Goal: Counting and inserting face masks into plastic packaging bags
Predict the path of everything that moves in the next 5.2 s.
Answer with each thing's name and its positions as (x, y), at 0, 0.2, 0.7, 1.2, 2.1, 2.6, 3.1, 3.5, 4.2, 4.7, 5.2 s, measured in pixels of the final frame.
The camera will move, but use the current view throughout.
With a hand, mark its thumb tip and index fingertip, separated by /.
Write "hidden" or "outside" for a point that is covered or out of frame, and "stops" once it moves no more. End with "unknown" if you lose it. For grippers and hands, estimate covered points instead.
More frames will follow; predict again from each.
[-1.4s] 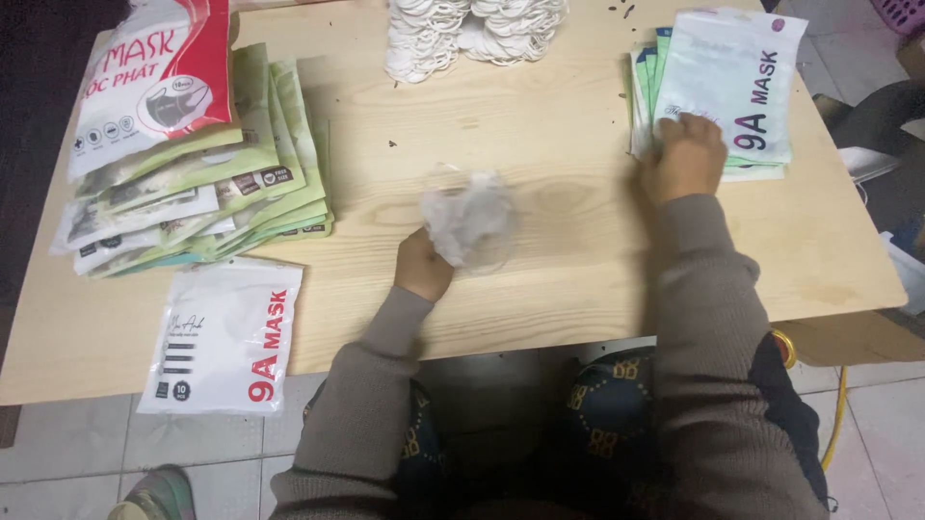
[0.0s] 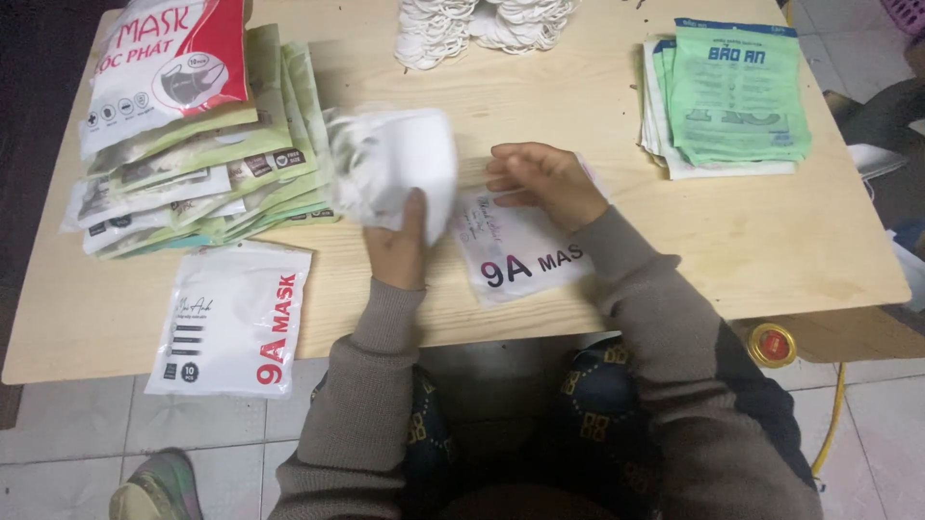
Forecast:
stack of white face masks: (393, 168) (491, 202) (580, 168) (602, 164) (583, 166) (545, 192) (529, 199) (527, 206) (526, 231) (523, 233) (518, 292)
white 9A MASK bag with purple lettering: (528, 235) (535, 251) (535, 233) (462, 202) (456, 225) (428, 232) (422, 216) (420, 209) (432, 197) (430, 173) (497, 197)
left hand: (426, 195)/(407, 185) (500, 236)/(495, 206) (525, 268)/(505, 220) (448, 231)/(451, 203) (564, 270)/(517, 201) (510, 250)/(482, 191) (467, 233)/(467, 215) (467, 228)/(469, 217) (479, 239)/(479, 227) (471, 231)/(469, 208) (490, 249)/(499, 235)
right hand: (507, 160)/(493, 153) (534, 205)/(510, 199) (576, 182)/(583, 148) (603, 170)/(616, 146) (587, 171)/(593, 149) (546, 206)/(549, 175) (521, 214)/(522, 178) (544, 227)/(540, 195) (531, 245)/(529, 218) (542, 251)/(536, 225) (544, 291)/(534, 282)

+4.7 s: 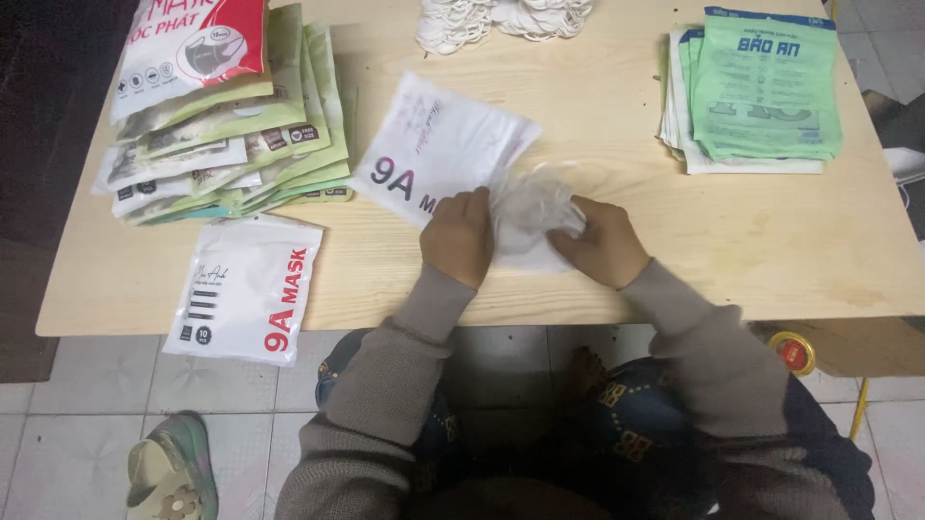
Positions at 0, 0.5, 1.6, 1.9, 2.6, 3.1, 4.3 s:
stack of white face masks: (535, 220) (525, 278) (546, 203) (535, 207) hidden hidden hidden
white 9A MASK bag with purple lettering: (445, 155) (509, 180) (487, 183) (475, 185) (481, 195) (493, 200) (520, 242)
left hand: (483, 215)/(482, 192) (500, 232)/(509, 219) (492, 216)/(495, 197) (499, 210)/(502, 193) (554, 263)/(547, 238) (555, 254)/(554, 247) (498, 235)/(492, 216)
right hand: (553, 238)/(548, 212) (551, 278)/(542, 268) (556, 212)/(554, 186) (533, 224)/(552, 192) (521, 232)/(516, 228) (530, 236)/(539, 249) (543, 226)/(548, 201)

